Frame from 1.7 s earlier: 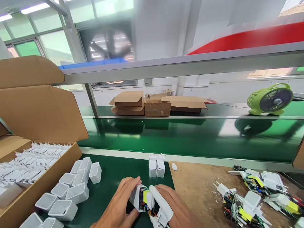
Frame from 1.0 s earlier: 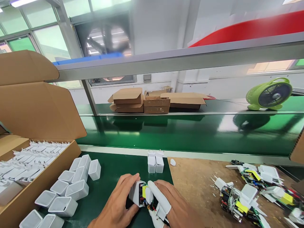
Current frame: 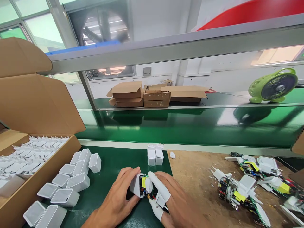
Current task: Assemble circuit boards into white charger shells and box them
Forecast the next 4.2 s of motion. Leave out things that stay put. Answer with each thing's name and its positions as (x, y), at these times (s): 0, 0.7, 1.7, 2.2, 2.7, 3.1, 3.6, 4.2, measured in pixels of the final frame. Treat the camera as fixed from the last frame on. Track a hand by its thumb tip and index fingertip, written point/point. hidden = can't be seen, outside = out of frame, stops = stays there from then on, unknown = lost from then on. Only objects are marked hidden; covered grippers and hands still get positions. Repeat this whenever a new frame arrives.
white charger shell: (136, 185) (145, 187) (147, 188) (146, 187) (144, 186) (146, 188) (147, 189) (146, 160)
circuit board with white plug cap: (146, 186) (140, 184) (146, 182) (147, 181) (142, 180) (143, 181) (146, 185) (145, 154)
left hand: (135, 190)/(140, 170) (142, 193)/(138, 165) (146, 183)/(147, 170) (124, 168)/(131, 160) (139, 188)/(141, 175) (137, 184)/(141, 176) (146, 197)/(147, 189) (144, 160)/(147, 159)
right hand: (162, 203)/(145, 177) (156, 197)/(142, 183) (163, 203)/(143, 186) (161, 198)/(144, 191) (154, 198)/(143, 191) (159, 201)/(147, 195) (157, 203)/(147, 181) (157, 201)/(150, 188)

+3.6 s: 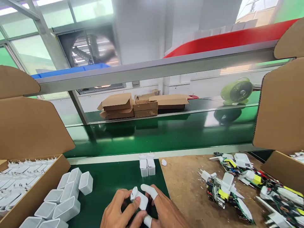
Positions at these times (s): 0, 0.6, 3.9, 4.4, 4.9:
white charger shell: (140, 201) (138, 171) hidden (136, 167) (136, 167)
circuit board with white plug cap: (139, 197) (136, 164) hidden hidden hidden
white charger shell: (86, 183) (86, 183) hidden (126, 203) (126, 201)
circuit board with white plug cap: (225, 191) (225, 191) hidden (145, 209) (140, 198)
left hand: (139, 209)/(140, 200) (135, 171)/(139, 169) unknown
right hand: (152, 215)/(140, 192) (152, 213)/(145, 200) unknown

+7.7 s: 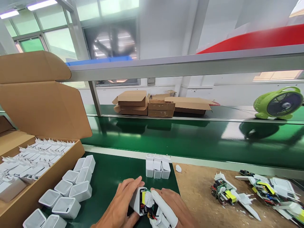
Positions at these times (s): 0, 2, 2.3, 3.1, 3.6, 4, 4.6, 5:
white charger shell: (137, 200) (150, 202) (149, 205) (149, 204) (150, 197) (149, 203) stops
circuit board with white plug cap: (148, 202) (145, 194) (148, 198) (149, 197) (152, 191) (150, 197) (145, 197) (144, 196)
left hand: (136, 205)/(140, 178) (143, 206)/(145, 184) (144, 199)/(147, 182) (146, 194)/(146, 187) (130, 180)/(135, 176) (134, 189)/(139, 182) (142, 206)/(141, 192) (142, 205)/(141, 193)
right hand: (162, 215)/(152, 191) (159, 215)/(145, 200) unknown

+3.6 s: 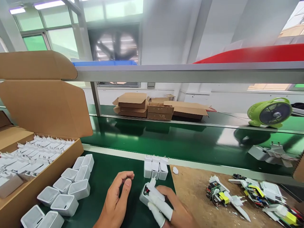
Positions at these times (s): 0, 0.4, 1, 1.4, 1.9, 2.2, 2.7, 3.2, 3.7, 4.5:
white charger shell: (148, 196) (147, 202) (147, 204) (147, 203) (146, 203) (131, 196) (132, 203) (135, 199) (139, 200) (149, 198)
circuit board with white plug cap: (150, 190) (147, 196) (143, 196) (142, 195) (151, 189) (131, 190) (134, 190) (134, 192) (139, 189) (149, 190)
left hand: (129, 179)/(134, 175) (133, 187)/(138, 181) (140, 205)/(140, 190) (140, 204)/(139, 192) (150, 224)/(141, 181) (133, 202)/(128, 170) (132, 189)/(137, 175) (129, 182)/(133, 188) (131, 187)/(135, 186) (131, 201)/(147, 191)
right hand: (159, 208)/(148, 198) (166, 221)/(154, 217) (157, 216)/(147, 197) (161, 219)/(147, 207) (152, 200)/(144, 193) (170, 194)/(161, 189) (173, 203)/(164, 201) (161, 200)/(146, 191) (149, 210)/(141, 206) (157, 213)/(153, 200)

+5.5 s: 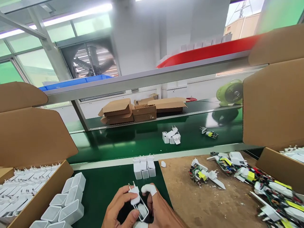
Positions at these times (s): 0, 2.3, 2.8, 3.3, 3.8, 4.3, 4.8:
white charger shell: (141, 208) (131, 171) stops
bunch of open white chargers: (171, 136) hidden hidden (134, 226) (137, 207) (150, 207) (152, 207)
white charger with loose plug cap: hidden hidden hidden (115, 216) (111, 199) (107, 194) (107, 194)

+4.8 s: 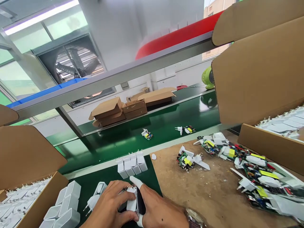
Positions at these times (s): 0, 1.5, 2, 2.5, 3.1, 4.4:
bunch of open white chargers: (132, 200) hidden hidden hidden (130, 197) (130, 211)
circuit board with white plug cap: (147, 134) (180, 139) (187, 158) hidden hidden hidden
circuit board with white plug cap: (186, 130) hidden (171, 141) (193, 151) stops
left hand: (137, 214)/(134, 200) (182, 144)/(184, 138) (172, 147)/(171, 141) (195, 151)/(194, 147) (125, 207)/(131, 178) (116, 212)/(120, 198)

